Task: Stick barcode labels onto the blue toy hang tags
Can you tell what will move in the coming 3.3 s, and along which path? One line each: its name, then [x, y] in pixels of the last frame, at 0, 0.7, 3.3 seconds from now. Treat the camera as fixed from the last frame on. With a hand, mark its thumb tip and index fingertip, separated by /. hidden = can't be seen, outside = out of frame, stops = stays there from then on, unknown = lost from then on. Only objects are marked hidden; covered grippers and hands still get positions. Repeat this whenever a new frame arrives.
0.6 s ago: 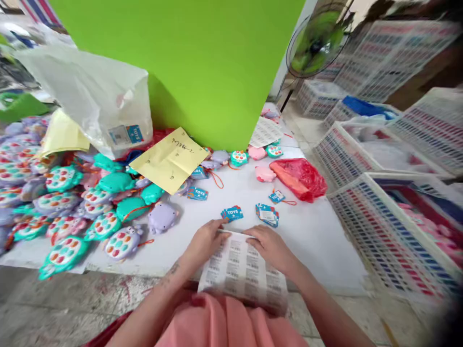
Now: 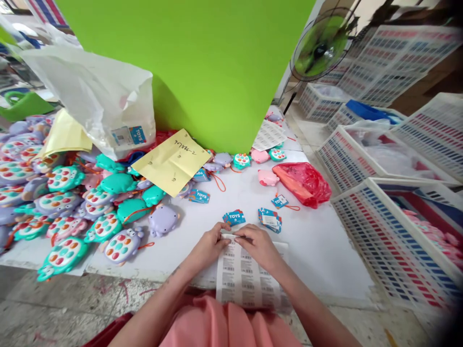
left hand: [228, 242]/[230, 231] [235, 249]/[235, 228] unknown
right hand: [235, 237]/[231, 237] [245, 236]/[239, 234] [254, 204]/[249, 185]

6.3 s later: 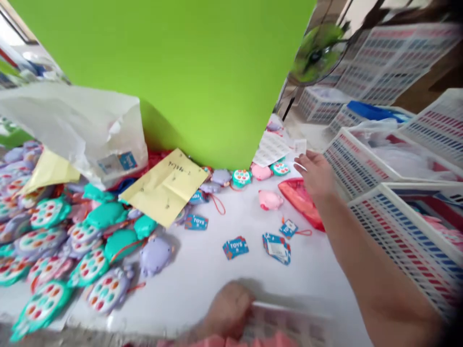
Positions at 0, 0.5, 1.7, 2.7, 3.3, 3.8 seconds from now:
white barcode label sheet: [284, 326] [274, 333] outside stops
white barcode label: [300, 147] [229, 235] [239, 284] [235, 287] stops
left hand: [255, 310]/[253, 307] [243, 299]/[247, 293] [239, 337]/[245, 330] stops
right hand: [297, 157]/[298, 155] [242, 251]/[232, 233] [248, 280]/[247, 283] [244, 285]/[243, 287] stops

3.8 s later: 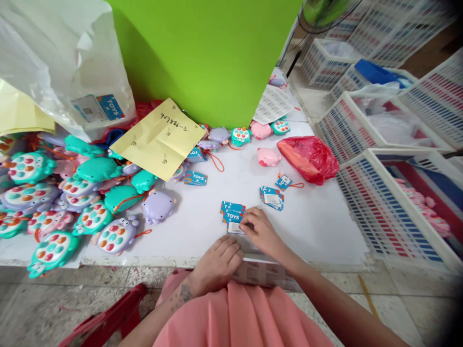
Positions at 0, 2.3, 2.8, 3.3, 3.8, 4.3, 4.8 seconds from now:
white barcode label sheet: [259, 272] hidden hidden hidden [263, 269] [249, 262] [236, 269]
white barcode label: [235, 227] hidden hidden [236, 239] [274, 195] [273, 200] [273, 200]
blue TOYS hang tag: [235, 222] hidden hidden [241, 239] [275, 195] [273, 200] [273, 200]

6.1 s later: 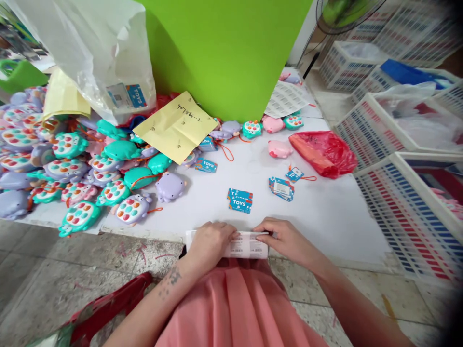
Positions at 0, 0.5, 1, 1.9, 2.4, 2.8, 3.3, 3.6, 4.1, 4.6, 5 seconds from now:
white barcode label: hidden hidden [258, 219] [240, 206] [239, 205] [239, 206] [240, 206] [241, 207] [241, 211] [241, 215] [287, 188]
blue TOYS hang tag: [240, 203] [240, 203] [240, 203] [240, 203] [240, 203] [240, 203] [240, 205] [240, 206] [241, 209] [241, 213] [286, 189]
left hand: [235, 233]/[232, 236] [234, 229]/[231, 235] [229, 227]/[227, 232] [236, 232]/[239, 229] [236, 231]/[239, 228] [238, 230]/[240, 226] [238, 231]/[239, 226] [239, 232]/[240, 227] [236, 238]/[238, 233] [236, 237]/[239, 232] [234, 236]/[235, 239]
right hand: [259, 235]/[254, 236] [258, 230]/[251, 226] [267, 219]/[264, 220] [247, 202]/[246, 205] [246, 202]/[246, 205] [246, 202]/[245, 205] [242, 202]/[247, 189] [246, 197]/[247, 190] [245, 214]/[246, 206] [248, 212]/[249, 210] [295, 184]/[290, 182]

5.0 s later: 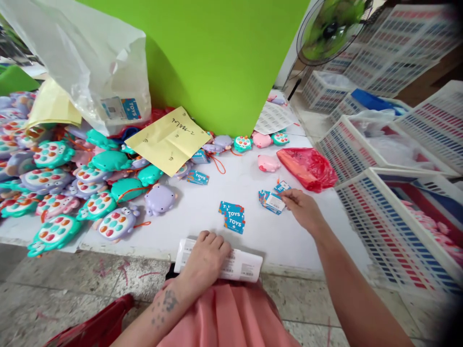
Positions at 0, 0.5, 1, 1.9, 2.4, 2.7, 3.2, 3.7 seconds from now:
white barcode label sheet: [223, 261] [229, 256] [231, 258] [236, 268] stops
left hand: [225, 251]/[226, 255] [233, 245]/[234, 238] [225, 239]/[222, 244] [232, 255]/[231, 250] stops
right hand: [283, 197]/[278, 195] [241, 246]/[233, 239] [247, 246]/[238, 242] [241, 221]/[241, 225] stops

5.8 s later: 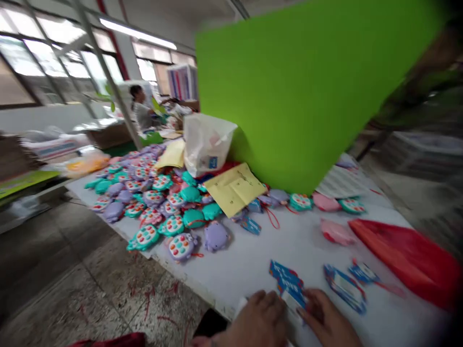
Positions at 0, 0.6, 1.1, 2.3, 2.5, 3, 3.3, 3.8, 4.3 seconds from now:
white barcode label sheet: [264, 320] outside [292, 345] outside stops
white barcode label: [292, 302] [345, 286] stops
blue TOYS hang tag: [293, 299] [345, 286] stops
left hand: [287, 334]/[283, 316] [279, 324]/[276, 334] [278, 315]/[275, 303] [293, 338]/[291, 332] unknown
right hand: [299, 306]/[299, 297] [361, 286]/[357, 280] [316, 335]/[304, 324] [297, 283]/[296, 287] stops

